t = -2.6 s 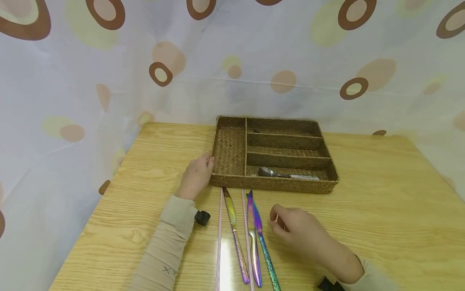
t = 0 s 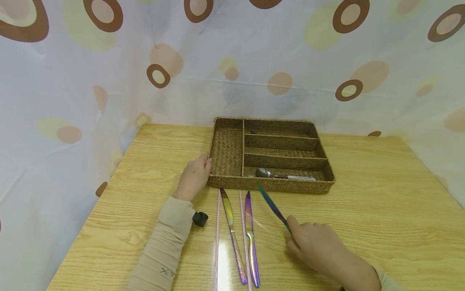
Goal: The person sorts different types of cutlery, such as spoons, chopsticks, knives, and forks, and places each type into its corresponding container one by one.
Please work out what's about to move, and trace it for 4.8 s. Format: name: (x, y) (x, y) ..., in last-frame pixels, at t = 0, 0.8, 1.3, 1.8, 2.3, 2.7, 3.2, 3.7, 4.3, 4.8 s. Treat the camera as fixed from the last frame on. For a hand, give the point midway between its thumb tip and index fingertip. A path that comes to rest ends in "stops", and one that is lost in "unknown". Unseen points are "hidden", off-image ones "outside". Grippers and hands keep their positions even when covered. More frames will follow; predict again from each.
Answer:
iridescent knife with green textured handle: (288, 227) (288, 194) (285, 177) (282, 161) (282, 148) (282, 152) (281, 154) hidden hidden hidden
right hand: (294, 230) (294, 195) (292, 180) (289, 165) (288, 152) (289, 155) (285, 154) (285, 153) (285, 156) (285, 183)

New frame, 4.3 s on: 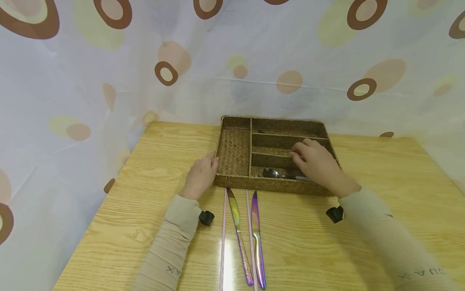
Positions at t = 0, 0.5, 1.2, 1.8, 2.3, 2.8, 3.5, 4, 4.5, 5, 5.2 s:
iridescent knife with smooth purple handle: (257, 239) (257, 239) (257, 239) (258, 237) (267, 239) (273, 240) (276, 232) (278, 217) (283, 209) (281, 198) (282, 192)
right hand: (293, 156) (293, 184) (266, 239) (267, 238) (278, 244) (283, 244) (284, 234) (284, 218) (285, 210) (287, 199) (290, 194)

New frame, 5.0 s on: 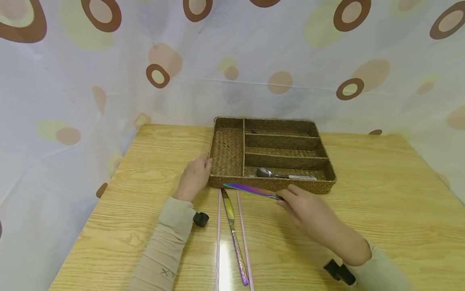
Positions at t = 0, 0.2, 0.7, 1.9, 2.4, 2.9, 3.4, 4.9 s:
iridescent knife with smooth purple handle: (275, 196) (276, 191) (284, 175) (287, 151) hidden hidden hidden hidden
right hand: (281, 198) (283, 192) (287, 179) (292, 152) (289, 149) (287, 152) (286, 157) (244, 241)

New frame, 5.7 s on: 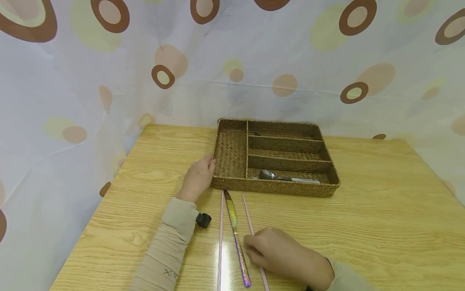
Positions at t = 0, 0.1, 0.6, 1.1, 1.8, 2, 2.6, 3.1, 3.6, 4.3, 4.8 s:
pink chopstick: (254, 237) (254, 237) (253, 235) (256, 225) (252, 195) (251, 187) (250, 168) (248, 157) (241, 153) (237, 148) (237, 148)
right hand: (257, 247) (258, 246) (260, 246) (262, 230) (257, 200) (257, 193) (253, 175) (249, 165) (241, 157) (237, 151) (237, 152)

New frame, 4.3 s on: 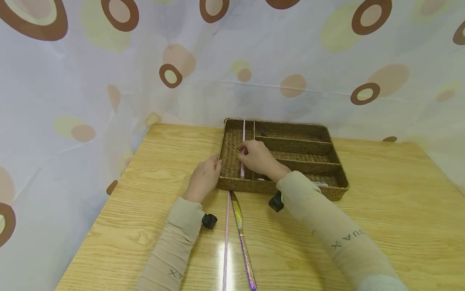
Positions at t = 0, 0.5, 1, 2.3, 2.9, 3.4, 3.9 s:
right hand: (244, 151) (243, 152) (242, 161) (240, 164) stops

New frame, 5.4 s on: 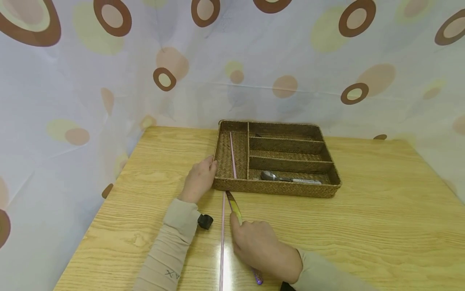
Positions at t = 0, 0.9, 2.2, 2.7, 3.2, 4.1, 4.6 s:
iridescent knife with gold blade and pink textured handle: (242, 226) (242, 225) (249, 227) (254, 220) (259, 218) (277, 185) (281, 174)
right hand: (241, 223) (241, 227) (260, 233) (266, 229) (268, 221) (282, 187) (286, 176)

